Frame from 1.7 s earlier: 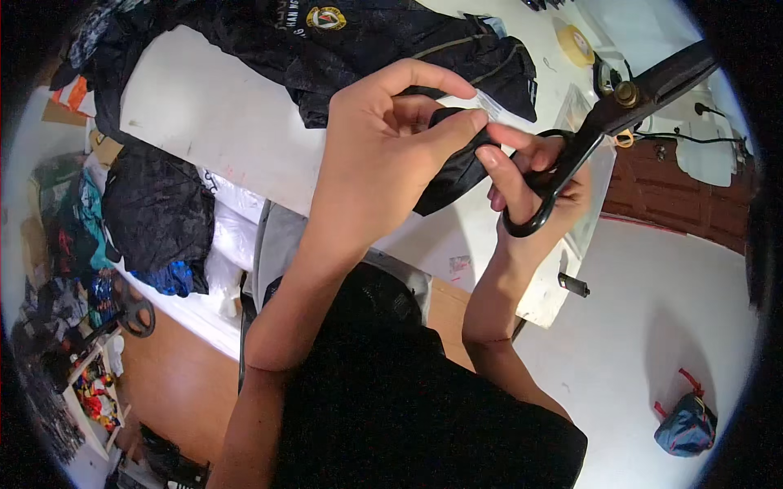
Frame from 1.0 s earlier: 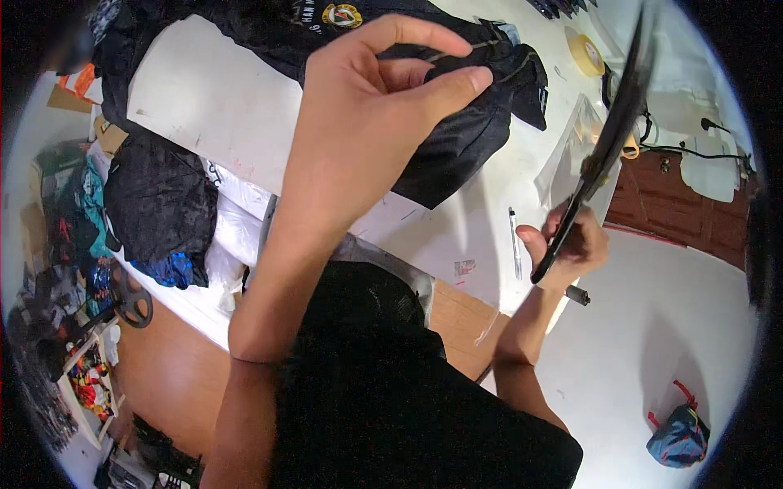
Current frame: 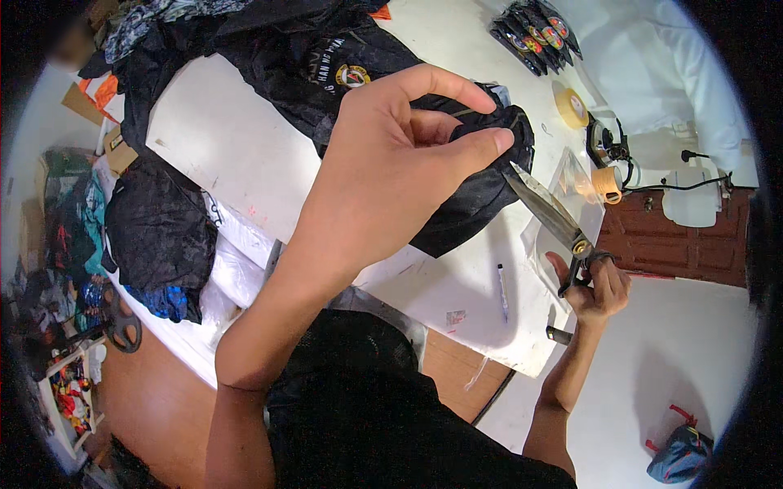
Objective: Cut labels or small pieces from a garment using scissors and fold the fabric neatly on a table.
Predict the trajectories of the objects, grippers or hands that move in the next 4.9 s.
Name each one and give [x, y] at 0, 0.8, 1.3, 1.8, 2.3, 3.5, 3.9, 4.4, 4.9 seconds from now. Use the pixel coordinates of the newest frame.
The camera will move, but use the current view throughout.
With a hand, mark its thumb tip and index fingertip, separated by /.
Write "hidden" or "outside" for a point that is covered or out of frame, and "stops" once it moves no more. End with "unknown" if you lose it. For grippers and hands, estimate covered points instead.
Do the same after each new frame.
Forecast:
large black tailor scissors: [577, 243] [495, 176] [484, 163] [472, 89] [448, 108] [497, 112] [487, 94] [458, 80] [449, 63]
black hooded long-sleeve shirt with yellow logo: [318, 73] [324, 81] [307, 87] [319, 99] [319, 99] [310, 101] [326, 87] [328, 76] [326, 74]
left hand: [497, 147]/[490, 114] [433, 217]/[428, 209] [162, 298]/[149, 297] [352, 79]/[342, 55] [388, 8]/outside [416, 105]/[389, 106] [397, 101]/[390, 106] [370, 107]/[372, 112] [402, 103]/[379, 75]
right hand: [555, 253]/[587, 273] [441, 236]/[466, 243] [452, 208]/[461, 218] [446, 123]/[458, 122] [440, 142]/[449, 132] [460, 118]/[457, 126] [453, 104]/[451, 118] [417, 113]/[426, 114] [422, 113]/[435, 118]

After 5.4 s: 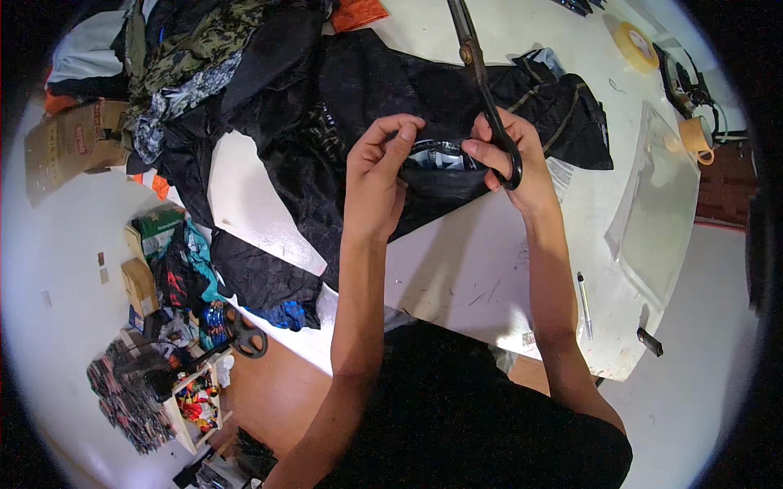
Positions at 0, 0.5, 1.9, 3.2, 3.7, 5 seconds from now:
large black tailor scissors: [472, 57] [519, 51] [482, 168] [482, 201] [511, 201] [550, 311]
black hooded long-sleeve shirt with yellow logo: [336, 116] [341, 119] [337, 147] [307, 180] [308, 179] [258, 182]
left hand: [408, 126]/[420, 120] [436, 171]/[427, 110] [378, 280]/[368, 266] [325, 341]/[323, 319] [384, 393]/[355, 318] [300, 373]/[287, 229]
right hand: [461, 144]/[483, 140] [481, 150]/[509, 141] [462, 257]/[472, 237] [434, 350]/[479, 309] [452, 325]/[492, 310] [624, 417]/[621, 335]

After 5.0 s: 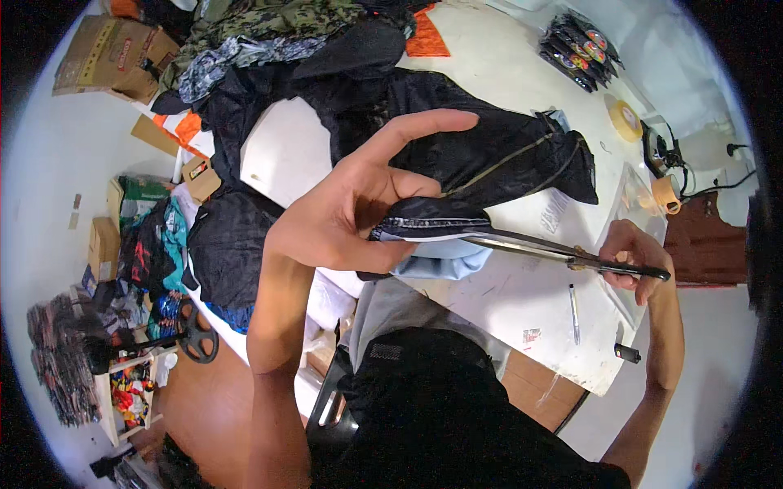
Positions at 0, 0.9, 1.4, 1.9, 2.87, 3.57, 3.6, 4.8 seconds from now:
large black tailor scissors: [575, 258] [513, 187] [493, 186] [494, 197] [514, 191] [553, 165] [558, 162] [567, 158]
black hooded long-sleeve shirt with yellow logo: [373, 110] [435, 127] [395, 131] [390, 131] [395, 131] [411, 121] [414, 121] [412, 114]
left hand: [403, 258]/[457, 115] [517, 235]/[513, 202] [506, 197]/[506, 196] [502, 213]/[502, 191] [519, 199]/[510, 196] [484, 188]/[490, 153] [482, 183]/[485, 150] [484, 260]/[469, 233]
right hand: [652, 309]/[624, 282] [520, 272]/[554, 229] [494, 280]/[522, 222] [505, 205]/[507, 192] [488, 272]/[495, 232] [496, 243]/[520, 243] [502, 240]/[524, 241] [521, 237]/[545, 235]

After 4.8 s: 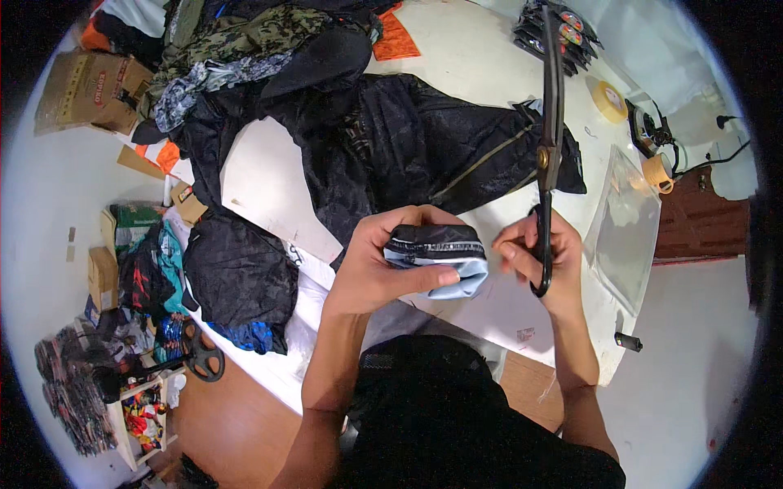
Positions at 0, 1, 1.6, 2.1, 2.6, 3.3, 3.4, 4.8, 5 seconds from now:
large black tailor scissors: [547, 159] [593, 234] [604, 221] [616, 217] [622, 217] [631, 222] [627, 221] [628, 234] [633, 243]
black hooded long-sleeve shirt with yellow logo: [373, 134] [357, 135] [360, 141] [351, 147] [351, 143] [352, 142] [347, 146] [341, 156] [340, 153]
left hand: [460, 279]/[443, 252] [409, 231]/[372, 231] [405, 227]/[388, 200] [414, 231]/[396, 211] [409, 233]/[391, 205] [379, 188]/[417, 179] [380, 191]/[417, 181] [433, 197]/[485, 194] [417, 201]/[474, 196]
right hand: [502, 247]/[528, 242] [605, 258]/[628, 240] [618, 247]/[643, 217] [632, 243]/[655, 213] [641, 240]/[659, 216] [656, 232]/[665, 214] [651, 232]/[659, 211] [643, 243]/[663, 221] [649, 259]/[670, 232]

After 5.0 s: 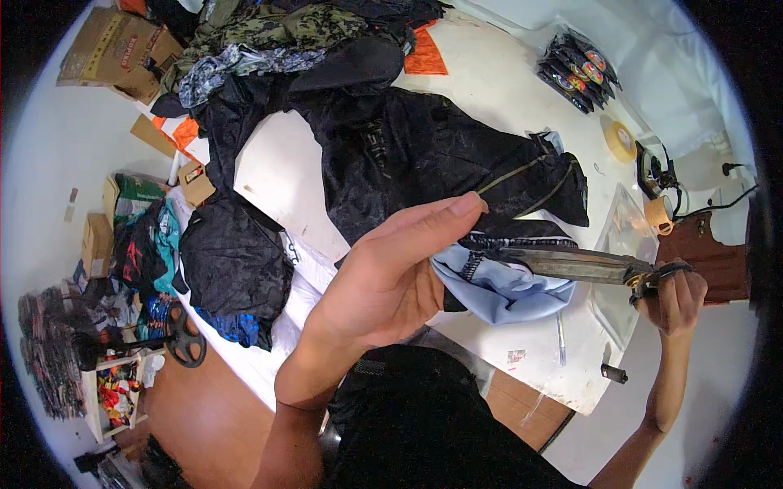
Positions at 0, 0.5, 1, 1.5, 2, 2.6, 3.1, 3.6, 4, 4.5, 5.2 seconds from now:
large black tailor scissors: [629, 273] [629, 272] [627, 271] [629, 272] [628, 263] [615, 241] [591, 176] [652, 208] [638, 219] [649, 226] [648, 221]
black hooded long-sleeve shirt with yellow logo: [385, 147] [389, 147] [388, 151] [387, 153] [386, 154] [374, 150] [410, 148] [407, 150] [418, 150] [424, 150] [424, 154]
left hand: [450, 201]/[501, 204] [462, 199]/[491, 206] [468, 198]/[498, 211] [464, 203]/[500, 215] [460, 204]/[503, 212] [450, 187]/[491, 189] [492, 209]/[521, 214] [521, 219]/[538, 209] [525, 249]/[545, 249] [523, 262]/[533, 253] [516, 258]/[516, 253]
right hand: [643, 289]/[664, 264] [635, 298]/[664, 266] [637, 290]/[662, 263] [647, 283]/[664, 261] [640, 279]/[661, 253] [627, 270]/[641, 261] [516, 269]/[546, 254] [587, 252]/[604, 256] [558, 278]/[586, 269] [556, 265]/[583, 268] [547, 265]/[577, 263]

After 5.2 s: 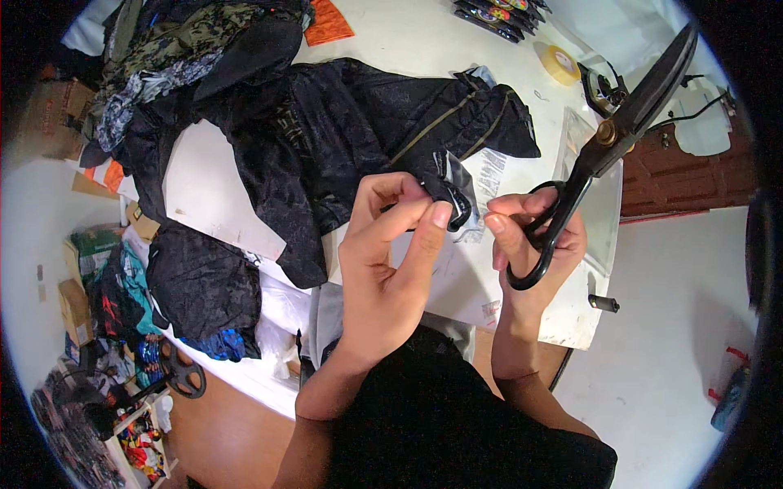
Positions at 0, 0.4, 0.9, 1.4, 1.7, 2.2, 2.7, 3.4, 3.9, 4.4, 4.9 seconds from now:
large black tailor scissors: [604, 139] [623, 160] [584, 189] [556, 241] [558, 239] [564, 238] [573, 151] [469, 161] [549, 180] [445, 95] [474, 89]
black hooded long-sleeve shirt with yellow logo: [303, 128] [301, 131] [285, 138] [258, 144] [249, 146] [261, 141] [285, 139] [291, 135] [300, 136] [295, 121] [351, 134]
left hand: [443, 215]/[443, 208] [460, 214]/[454, 208] [416, 186]/[430, 188] [430, 181]/[446, 176] [446, 195]/[455, 200] [457, 196]/[452, 199] [479, 254]/[476, 242] [372, 262]/[356, 258] outside [333, 176]/[306, 144] [303, 122]/[274, 104]
right hand: [486, 214]/[525, 204] [483, 216]/[525, 216] [488, 277]/[526, 259] [491, 280]/[560, 286] [491, 278]/[557, 273] [501, 270]/[559, 277] [501, 242]/[522, 231] [435, 256]/[457, 237] [516, 237]/[526, 243] [429, 139]/[436, 137] [471, 123]/[477, 116]

